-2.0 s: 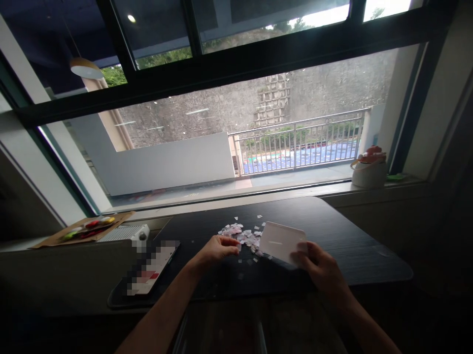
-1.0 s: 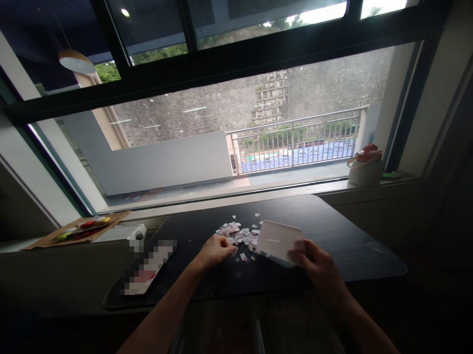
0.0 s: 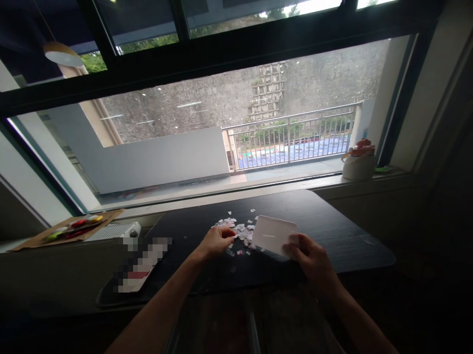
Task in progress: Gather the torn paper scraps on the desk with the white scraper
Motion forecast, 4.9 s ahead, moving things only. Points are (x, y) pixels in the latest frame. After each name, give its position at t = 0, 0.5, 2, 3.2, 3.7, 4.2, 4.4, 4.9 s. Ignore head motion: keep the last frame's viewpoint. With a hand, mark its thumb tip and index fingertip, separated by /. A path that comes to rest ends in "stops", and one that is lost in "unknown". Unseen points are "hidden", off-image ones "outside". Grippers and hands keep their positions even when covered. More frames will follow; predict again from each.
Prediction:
white plastic scraper: (274, 236) (274, 235) (264, 250) hidden (320, 256) (311, 253) (308, 260) (305, 261)
left hand: (236, 240)/(238, 240) (241, 253)/(242, 257) (182, 289)/(188, 280) outside unknown
right hand: (287, 243)/(286, 239) (288, 243)/(287, 239) (280, 254)/(279, 247) unknown

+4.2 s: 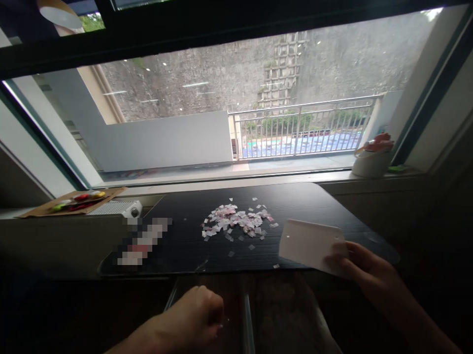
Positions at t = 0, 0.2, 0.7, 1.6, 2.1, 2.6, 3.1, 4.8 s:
white plastic scraper: (310, 245) (306, 251) (303, 252) (257, 251) (253, 246) (247, 250) (251, 251) (243, 224)
left hand: (213, 326)/(218, 339) (219, 311)/(218, 319) (250, 296)/(250, 300) (228, 284)/(232, 289) (211, 297)/(219, 299) (203, 316)/(207, 312) (200, 320)/(204, 321) (199, 330)/(218, 306)
right hand: (332, 254)/(329, 247) (327, 255)/(322, 250) (325, 253)/(318, 249) (272, 257)/(273, 253) (267, 253)/(268, 248) (261, 254)/(261, 250) (264, 254)/(264, 250) (257, 231)/(257, 228)

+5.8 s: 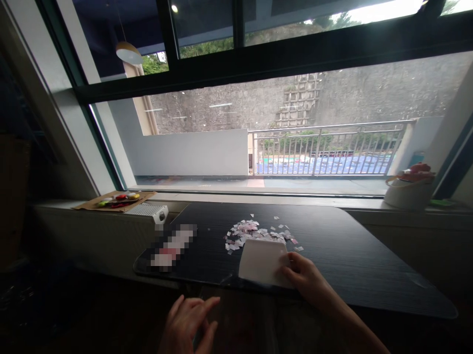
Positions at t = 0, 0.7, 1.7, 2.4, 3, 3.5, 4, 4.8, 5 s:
white plastic scraper: (264, 263) (273, 269) (266, 263) (276, 254) (288, 242) (287, 242) (287, 242) (288, 241) (283, 245)
right hand: (280, 268)/(279, 265) (291, 273)/(290, 270) (280, 268)/(281, 264) (291, 257)/(290, 254) (299, 252)/(299, 250) (298, 251)/(298, 248) (299, 251)/(298, 248) (300, 252)/(298, 248) (295, 253)/(294, 248)

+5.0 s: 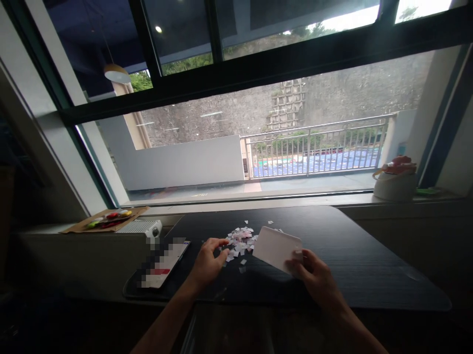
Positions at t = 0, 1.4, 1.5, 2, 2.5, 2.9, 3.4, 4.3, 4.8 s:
white plastic scraper: (278, 250) (264, 275) (266, 263) (305, 239) (298, 244) (293, 248) (309, 245) (304, 262) (293, 253)
left hand: (228, 249)/(230, 244) (207, 263)/(212, 251) stops
right hand: (289, 257)/(289, 253) (279, 273)/(276, 267) (283, 266)/(280, 260) (319, 250)/(320, 240) (314, 248)/(317, 245) (313, 251)/(314, 246) (323, 252)/(326, 248) (317, 278)/(320, 271) (305, 267)/(309, 261)

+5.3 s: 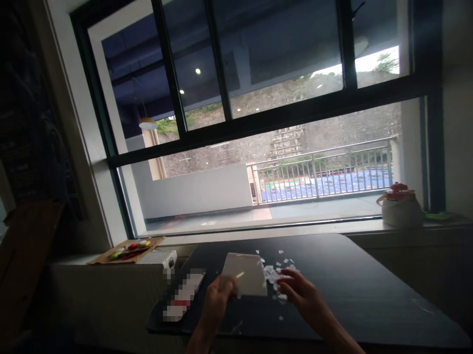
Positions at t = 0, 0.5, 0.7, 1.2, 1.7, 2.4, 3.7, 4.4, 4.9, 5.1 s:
white plastic scraper: (245, 274) (220, 280) (220, 283) (217, 285) (217, 281) (220, 285) (220, 305) (259, 271) (268, 275) (261, 271)
left hand: (235, 280)/(237, 282) (212, 286)/(209, 284) (212, 291)/(209, 288) (210, 292)/(207, 289) (210, 289)/(207, 286) (212, 292)/(209, 289) (210, 307)/(206, 304) (252, 276)/(249, 277) (260, 280)/(257, 280) (256, 277)/(254, 277)
right hand: (285, 283)/(283, 275) (332, 287)/(328, 284) stops

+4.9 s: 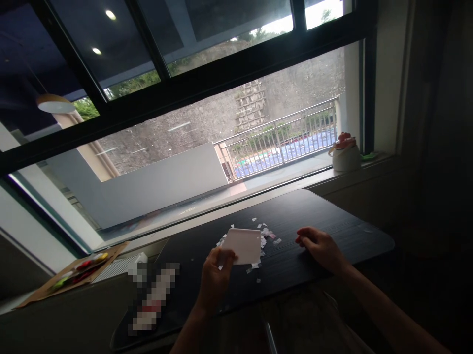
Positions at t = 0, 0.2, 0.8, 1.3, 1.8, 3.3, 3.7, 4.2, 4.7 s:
white plastic scraper: (241, 247) (234, 244) (234, 249) (226, 261) (216, 268) (233, 279) (217, 318) (224, 304) (236, 302)
left hand: (233, 254)/(231, 255) (229, 252)/(228, 253) (226, 257)/(225, 258) (218, 268)/(216, 269) (209, 278)/(207, 276) (217, 287)/(226, 284) (202, 331)/(210, 325) (209, 314)/(220, 311) (217, 310)/(228, 309)

